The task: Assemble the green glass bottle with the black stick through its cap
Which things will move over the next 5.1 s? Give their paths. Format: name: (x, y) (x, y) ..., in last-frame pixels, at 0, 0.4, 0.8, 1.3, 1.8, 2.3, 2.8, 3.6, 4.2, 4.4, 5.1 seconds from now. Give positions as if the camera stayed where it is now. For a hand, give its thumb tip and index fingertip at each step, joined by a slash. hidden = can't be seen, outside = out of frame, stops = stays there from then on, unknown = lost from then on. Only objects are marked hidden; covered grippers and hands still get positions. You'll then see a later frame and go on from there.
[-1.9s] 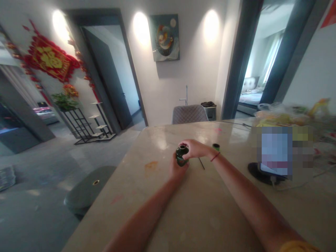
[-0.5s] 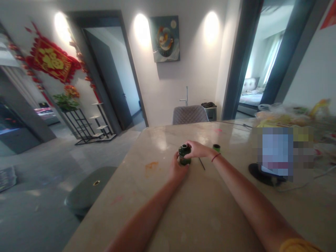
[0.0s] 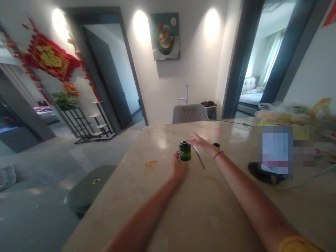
thin black stick: (199, 157) (199, 157) (199, 157) (199, 157) (199, 157) (199, 157) (199, 157) (199, 157) (196, 151) (209, 154) (209, 115)
short white stick: (195, 148) (194, 147) (195, 143) (186, 133) (186, 139) hidden hidden hidden hidden hidden hidden
left hand: (186, 164)/(180, 151) (186, 163)/(181, 151) (186, 163)/(181, 151) (186, 163)/(181, 151) (186, 163)/(181, 151) (186, 164)/(181, 151) (186, 164)/(181, 151) (187, 154)/(183, 145) (189, 155)/(184, 146) (190, 154)/(187, 145) (189, 163)/(192, 152)
right hand: (187, 143)/(189, 136) (197, 150)/(198, 149) (197, 141)/(197, 142) (189, 126)/(186, 127) (185, 135)/(183, 137) (183, 140)/(182, 142) (183, 140)/(182, 142) (191, 134)/(191, 141) (198, 150)/(196, 149) (197, 146)/(198, 146) (200, 115)/(200, 116)

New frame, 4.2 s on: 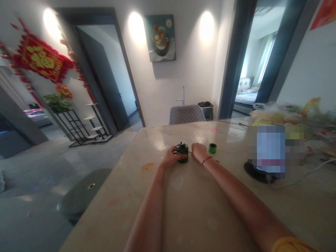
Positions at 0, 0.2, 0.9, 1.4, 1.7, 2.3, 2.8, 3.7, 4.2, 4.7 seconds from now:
thin black stick: (192, 153) (204, 156) (195, 119) (182, 132) (184, 131) (180, 131) (179, 132) (181, 137) stops
left hand: (186, 157)/(181, 147) (186, 155)/(184, 147) (185, 165)/(188, 154) (185, 162)/(186, 152) (183, 161)/(185, 151) (182, 157)/(182, 146) (183, 155)/(181, 145) (181, 164)/(181, 154) (173, 163)/(178, 154) (172, 160)/(177, 152)
right hand: (195, 151)/(193, 150) (194, 147)/(195, 147) (195, 116)/(195, 117) (183, 135)/(183, 135) (183, 136)/(184, 136) (187, 135)/(186, 138) (183, 148)/(181, 144) (185, 159)/(179, 144) (183, 160)/(179, 147) (186, 158)/(183, 147)

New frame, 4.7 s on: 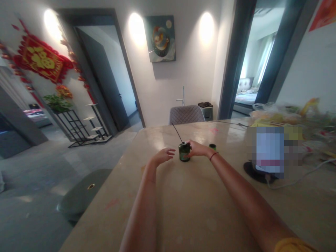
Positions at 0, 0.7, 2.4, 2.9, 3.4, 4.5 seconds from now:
green glass bottle: (184, 152) (182, 141) hidden (179, 149) (169, 146) (167, 149)
thin black stick: (180, 137) (177, 122) hidden (176, 135) (165, 133) (164, 135)
left hand: (171, 160)/(176, 152) (178, 140)/(183, 140) (171, 158)/(173, 147) (171, 168)/(174, 162) (169, 168)/(173, 163) (160, 158)/(155, 144)
right hand: (186, 159)/(182, 147) (182, 146)/(179, 136) unknown

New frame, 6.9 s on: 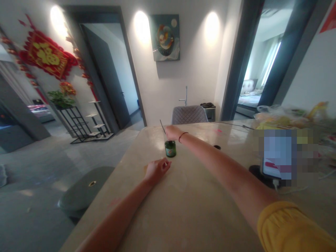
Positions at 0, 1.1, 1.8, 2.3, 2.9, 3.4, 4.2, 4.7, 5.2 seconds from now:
thin black stick: (165, 133) (166, 134) (180, 121) (194, 144) (195, 162) (197, 164) (198, 161) stops
short white stick: hidden hidden (172, 131) (179, 139) (181, 141) (198, 151) stops
green bottle cap: (217, 148) (217, 148) (217, 148) (217, 148) (217, 148) (217, 148) (205, 139) (168, 135) (171, 141)
right hand: (169, 138)/(167, 136) (169, 140)/(169, 140) (179, 123)/(179, 125) (194, 141)/(193, 143) (182, 145)/(183, 146) (191, 160)/(195, 160) (207, 142)/(205, 138) (167, 137)/(169, 129) (170, 146)/(169, 137)

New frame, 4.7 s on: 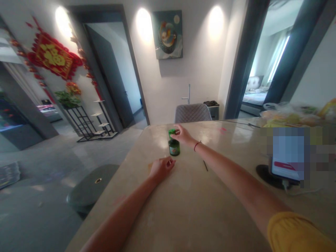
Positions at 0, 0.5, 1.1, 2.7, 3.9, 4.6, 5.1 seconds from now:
green glass bottle: (174, 147) (176, 152) (178, 158) (178, 158) (187, 149) stops
thin black stick: (204, 164) (204, 164) (204, 164) (204, 164) (208, 151) (219, 160) (219, 160)
green bottle cap: (172, 133) (175, 139) (177, 145) (177, 146) (187, 138) stops
left hand: (174, 161)/(172, 166) (174, 161)/(171, 163) (179, 166)/(173, 162) (180, 166)/(174, 161) (189, 157)/(182, 150) (171, 150)/(176, 168) (182, 154)/(185, 163)
right hand: (171, 135)/(172, 127) (173, 144)/(172, 135) (181, 150)/(183, 138) unknown

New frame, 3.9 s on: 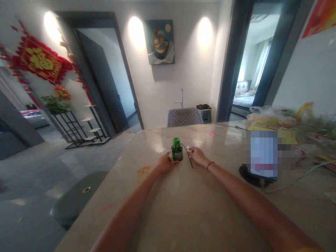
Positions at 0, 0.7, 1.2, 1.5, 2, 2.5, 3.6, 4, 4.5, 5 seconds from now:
green glass bottle: (177, 153) (177, 153) (176, 154) (175, 155) (175, 157) (175, 163) (170, 167) (172, 163) (173, 150) (174, 151)
thin black stick: (189, 156) (190, 166) stops
green bottle cap: (176, 143) (176, 143) (175, 143) (174, 144) (175, 145) (175, 150) (171, 157) (175, 153) (181, 143) (182, 144)
left hand: (178, 161)/(172, 155) (159, 155)/(164, 174) (170, 160)/(173, 168) (165, 158)/(172, 167) (164, 158)/(172, 167) (178, 167)/(169, 155) (180, 167)/(170, 160) (181, 165)/(174, 156) (185, 155)/(176, 144) (186, 156)/(177, 145)
right hand: (188, 152)/(188, 153) (197, 152)/(205, 167) (174, 146)/(172, 138) (172, 148)/(172, 140) (173, 150)/(174, 140) (173, 155)/(174, 146) (164, 158)/(172, 154) (171, 151)/(178, 149) (182, 137)/(184, 140) (181, 137)/(188, 142)

